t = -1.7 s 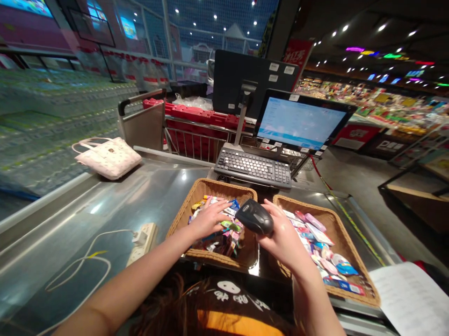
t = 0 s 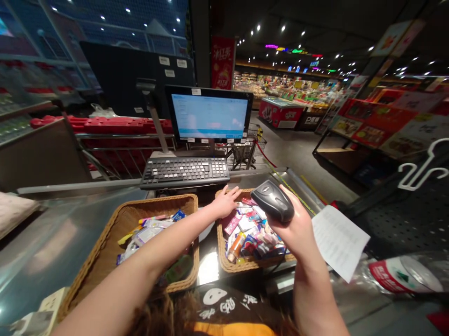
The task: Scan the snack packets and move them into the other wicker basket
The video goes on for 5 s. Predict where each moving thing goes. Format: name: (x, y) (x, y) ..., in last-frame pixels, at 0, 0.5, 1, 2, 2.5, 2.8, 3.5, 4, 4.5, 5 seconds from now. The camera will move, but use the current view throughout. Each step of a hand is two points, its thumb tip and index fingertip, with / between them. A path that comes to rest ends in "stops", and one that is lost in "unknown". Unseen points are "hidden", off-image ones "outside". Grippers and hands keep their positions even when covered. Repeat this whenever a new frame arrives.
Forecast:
black barcode scanner: (273, 202) (274, 201) (274, 203) (229, 200) (205, 212) (200, 214) (186, 219) (180, 223) (176, 233) (199, 226)
pink snack packet: (232, 222) (232, 222) (219, 212) (172, 177) (155, 182) (149, 184) (144, 203) (165, 237) (173, 254) (173, 254)
left hand: (234, 208)/(236, 209) (232, 224)/(236, 212) unknown
right hand: (272, 215)/(273, 192) (275, 216)/(276, 193) (274, 217)/(275, 194) (230, 214)/(227, 191) (212, 227)/(198, 208) (209, 230)/(194, 212) (195, 234)/(181, 216) (186, 239)/(174, 224) (184, 247)/(172, 236) (208, 241)/(197, 223)

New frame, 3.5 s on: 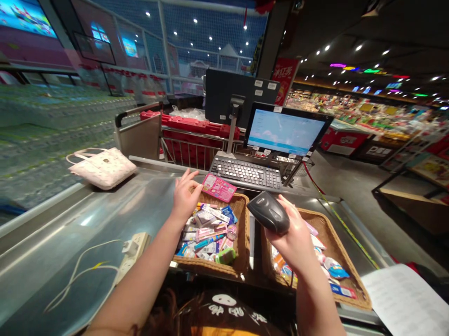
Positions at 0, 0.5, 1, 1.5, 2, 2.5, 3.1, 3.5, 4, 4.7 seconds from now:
black barcode scanner: (268, 212) (260, 214) (252, 221) (271, 223) (333, 227) (345, 231) (343, 230) (344, 230) (330, 222) (289, 213)
pink snack packet: (219, 189) (220, 223) (220, 240) stops
slim white and blue snack stick: hidden hidden hidden hidden hidden hidden (290, 223) (292, 220) (286, 206) (260, 184)
left hand: (201, 185)/(200, 192) (207, 211)/(204, 218) (211, 223)/(209, 230) (225, 221)/(227, 211) (277, 221)/(286, 215) (280, 230)/(287, 233) (279, 230)/(282, 233) (283, 222)/(285, 227) (279, 195)/(276, 200) (247, 174)/(246, 180)
right hand: (272, 228)/(267, 208) (262, 229)/(257, 213) (256, 235)/(249, 222) (276, 239)/(270, 219) (332, 242)/(336, 220) (344, 246)/(350, 224) (343, 245)/(348, 224) (342, 245)/(347, 224) (330, 235)/(332, 215) (293, 229)/(288, 210)

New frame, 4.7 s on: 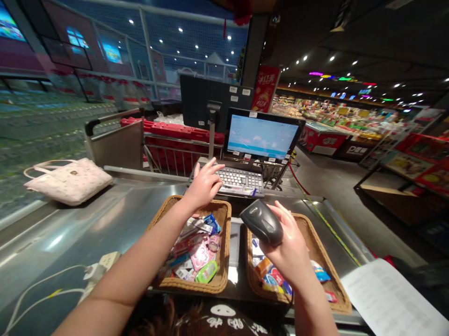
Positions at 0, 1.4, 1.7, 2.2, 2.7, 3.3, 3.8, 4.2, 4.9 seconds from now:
black barcode scanner: (262, 222) (232, 227) (224, 228) (213, 231) (218, 229) (290, 231) (311, 234) (316, 236) (311, 231)
slim white and blue snack stick: (238, 191) (205, 207) (197, 219) (190, 223) (195, 224) stops
small orange candy bottle: (262, 268) (262, 268) (262, 268) (262, 268) (262, 268) (262, 268) (262, 268) (264, 257) (267, 237)
left hand: (220, 182)/(221, 189) (182, 202)/(183, 209) (175, 215)/(176, 221) (170, 228)/(172, 236) (173, 236)/(175, 234) (231, 231)/(233, 225) (269, 255)/(278, 256) unknown
right hand: (266, 238)/(260, 219) (234, 243)/(230, 223) (225, 244)/(221, 225) (218, 247)/(210, 231) (222, 247)/(216, 227) (288, 246)/(287, 225) (308, 249)/(313, 228) (316, 251)/(318, 228) (309, 246)/(314, 223)

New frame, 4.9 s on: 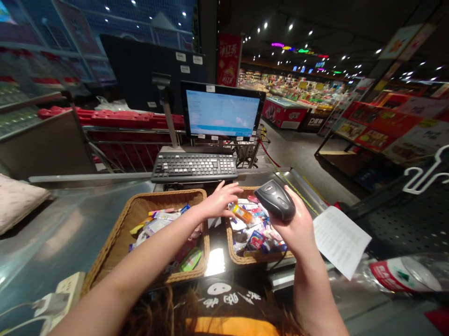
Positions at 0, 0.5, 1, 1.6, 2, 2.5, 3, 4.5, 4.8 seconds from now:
black barcode scanner: (275, 201) (253, 200) (206, 209) (190, 217) (194, 217) (194, 217) (197, 219) (293, 200) (294, 199)
small orange candy bottle: (242, 214) (215, 185) (182, 182) (168, 184) (171, 193) (176, 210) (185, 219) stops
white snack packet with orange edge: hidden hidden hidden hidden hidden hidden hidden (244, 233) (245, 224)
left hand: (234, 217)/(237, 207) (206, 194)/(201, 185) (170, 193)/(167, 184) (155, 195)/(151, 187) (159, 204)/(155, 196) (168, 218)/(163, 213) (170, 226)/(172, 219) (253, 224)/(254, 218) (252, 211)/(251, 214)
right hand: (274, 214)/(277, 192) (253, 212)/(252, 190) (213, 222)/(202, 203) (197, 230)/(186, 211) (199, 232)/(191, 213) (199, 230)/(192, 215) (203, 234)/(194, 220) (290, 212)/(295, 193) (290, 211)/(296, 192)

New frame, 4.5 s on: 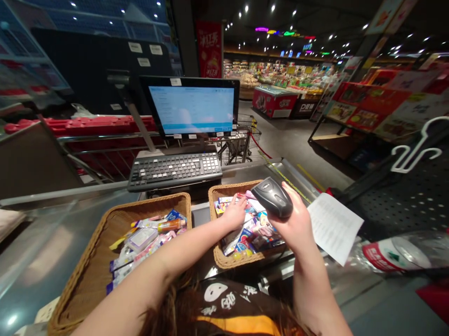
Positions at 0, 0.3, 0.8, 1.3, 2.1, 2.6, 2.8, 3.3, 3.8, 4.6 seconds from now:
black barcode scanner: (272, 198) (273, 197) (267, 198) (248, 205) (197, 221) (186, 224) (183, 226) (171, 233) (174, 235) (261, 211)
white snack packet with orange edge: (233, 233) (232, 224) (229, 217) (198, 196) (139, 206) (132, 213) (139, 219) (158, 240) (159, 251) (159, 251)
left hand: (241, 223)/(243, 216) (239, 210)/(239, 213) (221, 209)/(220, 213) (176, 205)/(177, 210) (108, 226)/(105, 229) (99, 234)/(99, 238) (107, 237)/(111, 239) (139, 246)/(138, 250) (149, 258)/(148, 261) (224, 231)/(231, 219)
right hand: (270, 211)/(273, 190) (271, 210)/(275, 189) (265, 211)/(268, 189) (251, 218)/(247, 195) (208, 235)/(190, 221) (198, 239)/(181, 224) (195, 241)/(178, 222) (184, 247)/(167, 225) (185, 248)/(171, 228) (260, 226)/(259, 199)

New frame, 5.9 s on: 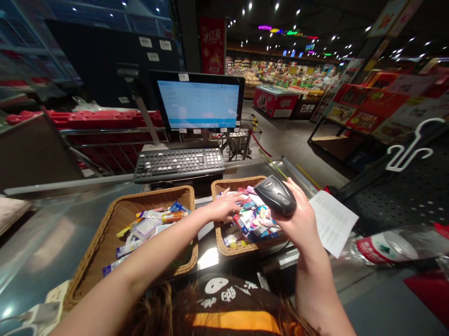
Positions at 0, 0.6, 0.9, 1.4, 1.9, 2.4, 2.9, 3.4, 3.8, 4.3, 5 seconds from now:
black barcode scanner: (275, 196) (251, 189) (222, 191) (183, 206) (169, 213) (162, 220) (149, 228) (144, 234) (159, 227) (221, 205) (291, 197)
blue and red snack packet: (242, 222) (212, 187) (183, 178) (146, 178) (130, 183) (127, 195) (125, 220) (127, 244) (134, 253) stops
left hand: (233, 220)/(239, 217) (201, 189)/(201, 186) (169, 182)/(171, 179) (130, 186)/(135, 182) (109, 194)/(117, 188) (104, 205)/(112, 201) (98, 232)/(108, 227) (106, 253)/(119, 245) (118, 255)/(125, 241) (180, 221)/(182, 211) (267, 227)/(259, 216)
right hand: (274, 209)/(276, 184) (247, 201)/(252, 172) (220, 206)/(217, 179) (191, 219)/(179, 201) (179, 226)/(166, 207) (174, 232)/(159, 214) (165, 238)/(145, 223) (159, 245)/(141, 230) (170, 240)/(154, 223) (227, 219)/(219, 199) (286, 208)/(291, 187)

